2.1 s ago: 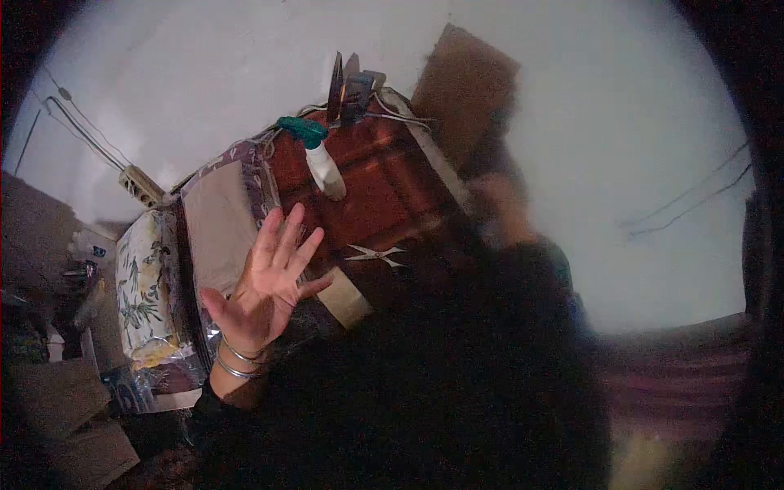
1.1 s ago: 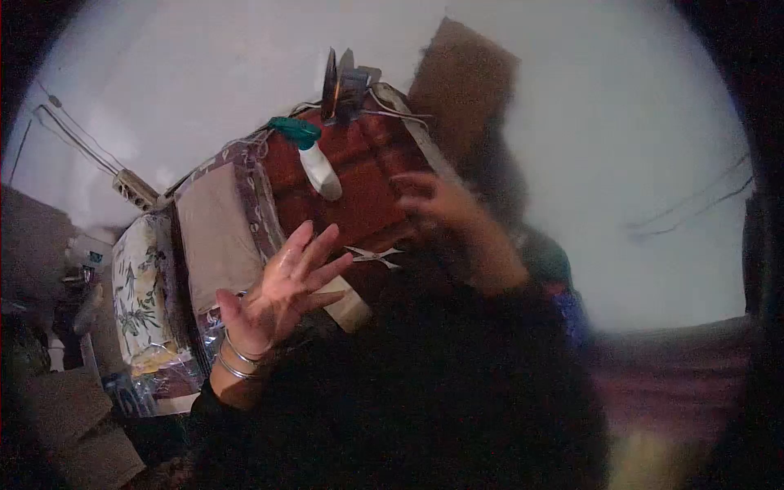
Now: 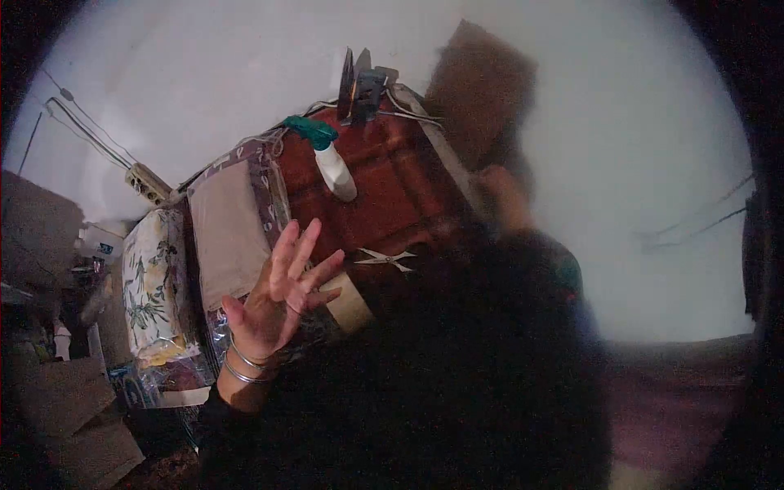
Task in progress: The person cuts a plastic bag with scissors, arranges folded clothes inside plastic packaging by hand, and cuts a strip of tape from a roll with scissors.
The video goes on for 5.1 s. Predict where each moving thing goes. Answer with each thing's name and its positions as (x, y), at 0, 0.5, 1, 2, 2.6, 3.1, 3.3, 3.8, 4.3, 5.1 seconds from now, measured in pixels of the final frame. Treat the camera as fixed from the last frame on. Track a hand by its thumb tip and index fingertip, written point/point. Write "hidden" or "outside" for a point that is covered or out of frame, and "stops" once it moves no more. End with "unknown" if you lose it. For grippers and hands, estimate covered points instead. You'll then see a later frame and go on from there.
plastic bag of folded clothes with beige top: (235, 230) (235, 230) (235, 230) (235, 230) (235, 230) (235, 230) (245, 252) (242, 255) (239, 272) (226, 290)
roll of tape: (348, 304) (348, 304) (348, 304) (425, 201) (416, 201) stops
left hand: (208, 300)/(292, 218) (215, 288)/(317, 222) (284, 261)/(323, 212) (221, 317)/(234, 304) (180, 395)/(190, 378) (211, 377)/(218, 370) (242, 365)/(227, 356) (228, 371)/(228, 370) (208, 378)/(209, 372) (194, 385)/(197, 380)
right hand: (466, 182)/(475, 178) (415, 182)/(420, 166) (352, 251)/(355, 245) (416, 222)/(416, 193) (466, 167)/(475, 162) (459, 159)/(472, 155) (395, 276)/(403, 254) (341, 353)/(353, 344) (342, 379)/(348, 367) (347, 377)/(341, 374)

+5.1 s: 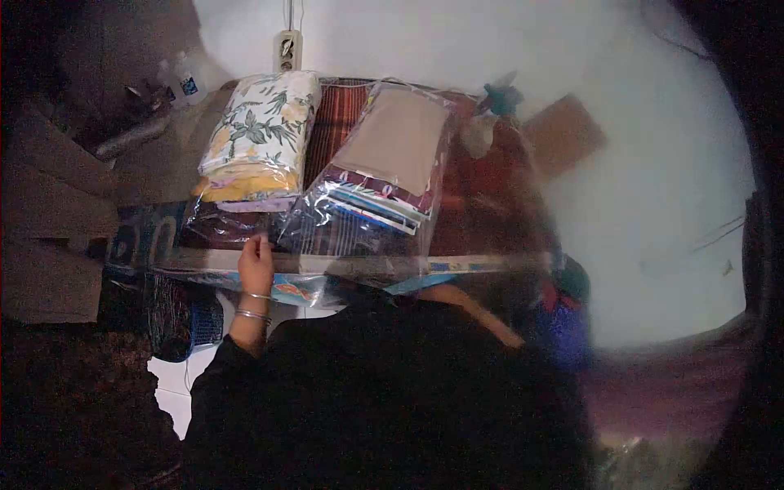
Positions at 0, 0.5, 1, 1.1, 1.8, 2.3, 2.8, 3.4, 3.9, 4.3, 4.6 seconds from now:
plastic bag of folded clothes with beige top: (387, 159) (383, 161) (394, 148) (396, 145) (402, 154) (407, 159) (410, 156) (407, 157) stops
plastic bag of folded clothes with floral top: (258, 137) (258, 137) (260, 132) (261, 131) (272, 115) stops
scissors: hidden hidden hidden hidden hidden hidden hidden hidden hidden (435, 234) (398, 267)
left hand: (265, 237)/(263, 238) (299, 233)/(302, 239) (310, 162)/(311, 149) (309, 164)/(309, 150) (323, 205)/(318, 211) (341, 220)/(345, 225) (340, 247)/(336, 248) (344, 231)/(339, 236) (348, 236)/(347, 243) (354, 223)/(353, 232) (358, 228)/(355, 234)
right hand: (422, 297)/(412, 295) (376, 184)/(367, 152) (378, 206)/(366, 164) (380, 207)/(368, 167) (356, 174)/(349, 155) (426, 231)/(420, 216) (504, 200)/(508, 188) (505, 219)/(508, 208) (495, 239)/(498, 234) (448, 272)/(443, 259) (408, 288)/(406, 290)

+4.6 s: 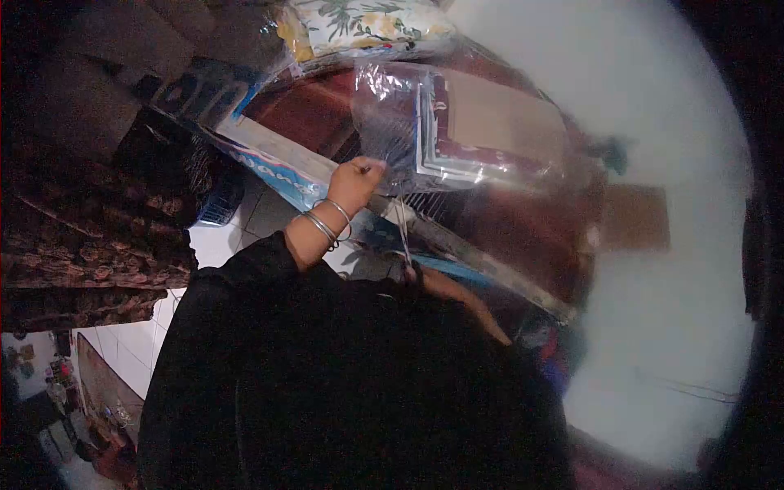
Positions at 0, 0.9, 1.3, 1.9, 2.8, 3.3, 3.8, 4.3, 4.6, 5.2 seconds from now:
scissors: (405, 245) (390, 212) (391, 204) (390, 194) (389, 195) (389, 190) (391, 187) (390, 175) (390, 171) (389, 168)
left hand: (385, 167)/(379, 173) (381, 164)/(379, 168) (380, 165)/(378, 167) (381, 165)/(378, 168) (371, 135)/(368, 143) (373, 136)/(367, 141) (374, 137)/(367, 142) (370, 140)/(364, 145) (371, 140)/(365, 144) (374, 118)/(364, 125)
right hand: (398, 268)/(397, 271) (378, 229)/(381, 247) (379, 218)/(383, 237) (374, 206)/(379, 225) (375, 215)/(380, 230) (374, 200)/(380, 218) (379, 198)/(382, 215) (380, 181)/(377, 201) (378, 180)/(379, 202) (379, 189)/(379, 194)

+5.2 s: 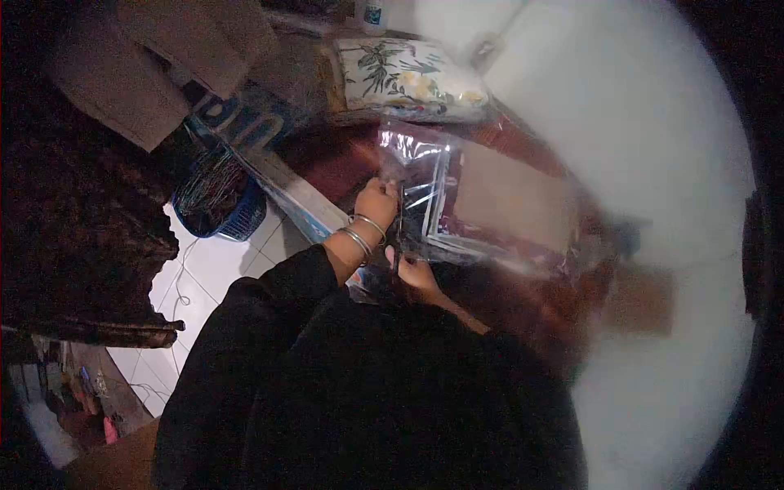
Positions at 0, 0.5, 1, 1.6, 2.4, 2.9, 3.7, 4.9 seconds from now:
plastic bag of folded clothes with beige top: (496, 205) (498, 203) (493, 199) (489, 196) (493, 199) (488, 196) (482, 194) (481, 196)
scissors: (399, 230) (398, 233) (398, 235) (396, 215) (398, 211) (392, 202) stops
left hand: (393, 182)/(383, 185) (396, 189)/(390, 196) (393, 187)/(386, 194) (388, 189)/(382, 195) (390, 170)/(396, 180) (385, 170)/(380, 173) (381, 174)/(378, 178) (372, 165)/(369, 169)
right hand: (387, 249)/(387, 253) (382, 252)/(387, 263) (384, 250)/(388, 266) (381, 227)/(375, 233) (381, 238)/(382, 241) (383, 212)/(374, 233) (382, 207)/(381, 229) (383, 213)/(376, 222)

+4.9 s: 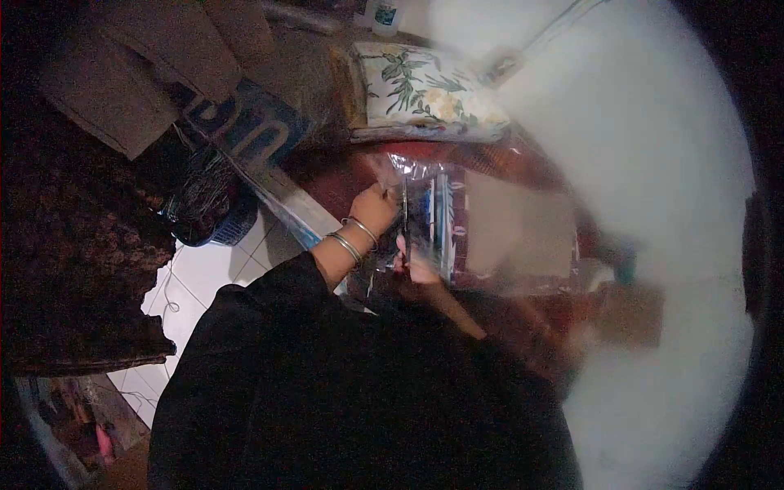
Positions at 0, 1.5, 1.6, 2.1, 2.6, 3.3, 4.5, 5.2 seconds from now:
plastic bag of folded clothes with beige top: (502, 230) (496, 226) (497, 226) (497, 230) (496, 232) (487, 233) (496, 233) (496, 233)
scissors: (405, 223) (392, 206) (391, 205) (388, 199) (389, 200) (390, 200) hidden hidden
strip of clear plastic: hidden hidden hidden hidden hidden (344, 208) (330, 239) (544, 403)
left hand: (391, 190)/(385, 193) (376, 197)/(371, 200) (376, 197)/(371, 200) (367, 202)/(363, 205) (354, 206)/(352, 210) (343, 203)/(342, 205) (347, 278)/(343, 261) (532, 423)/(526, 428)
right hand: (398, 240)/(389, 248) (393, 213)/(393, 235) (393, 212)/(394, 235) (391, 211)/(390, 233) (392, 210)/(388, 232) (398, 205)/(386, 225) (544, 357)/(552, 354) (529, 407)/(510, 389)

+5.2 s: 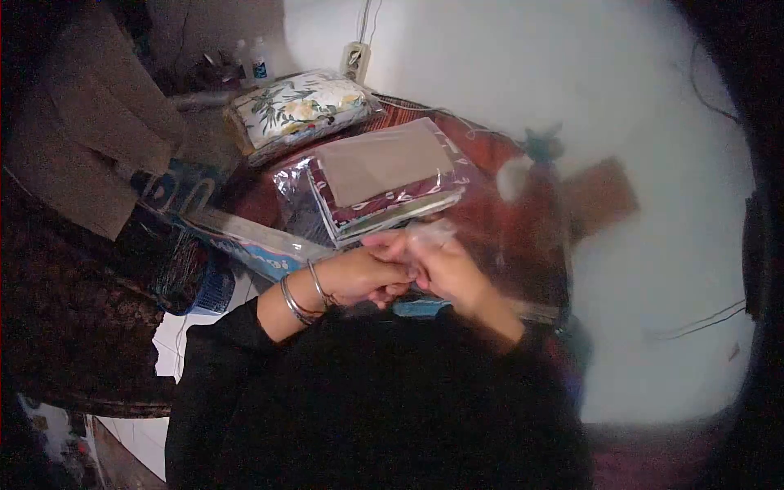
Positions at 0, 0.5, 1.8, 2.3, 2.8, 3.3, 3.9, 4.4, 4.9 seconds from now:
strip of clear plastic: (419, 249) (396, 238) (388, 227) (401, 229) (378, 227) (205, 128) hidden hidden hidden
white spray bottle with green trigger: (522, 169) (522, 169) (522, 169) (522, 169) (522, 169) (522, 169) (522, 169) (525, 173) (529, 216)
left hand: (415, 272)/(423, 286) (343, 206)/(356, 214) (383, 221)/(387, 203) (399, 225)/(390, 186) (337, 224)/(338, 226) (190, 145)/(192, 144) (230, 96)/(229, 95) (296, 176)/(317, 155) (333, 213)/(358, 187)
right hand: (394, 253)/(380, 252) (470, 188)/(423, 186) (399, 235)/(396, 229) (413, 228)/(417, 210) (420, 234)/(427, 230) (412, 202)/(415, 199) (416, 215)/(419, 225) (517, 177)/(525, 182) (542, 195)/(541, 195)

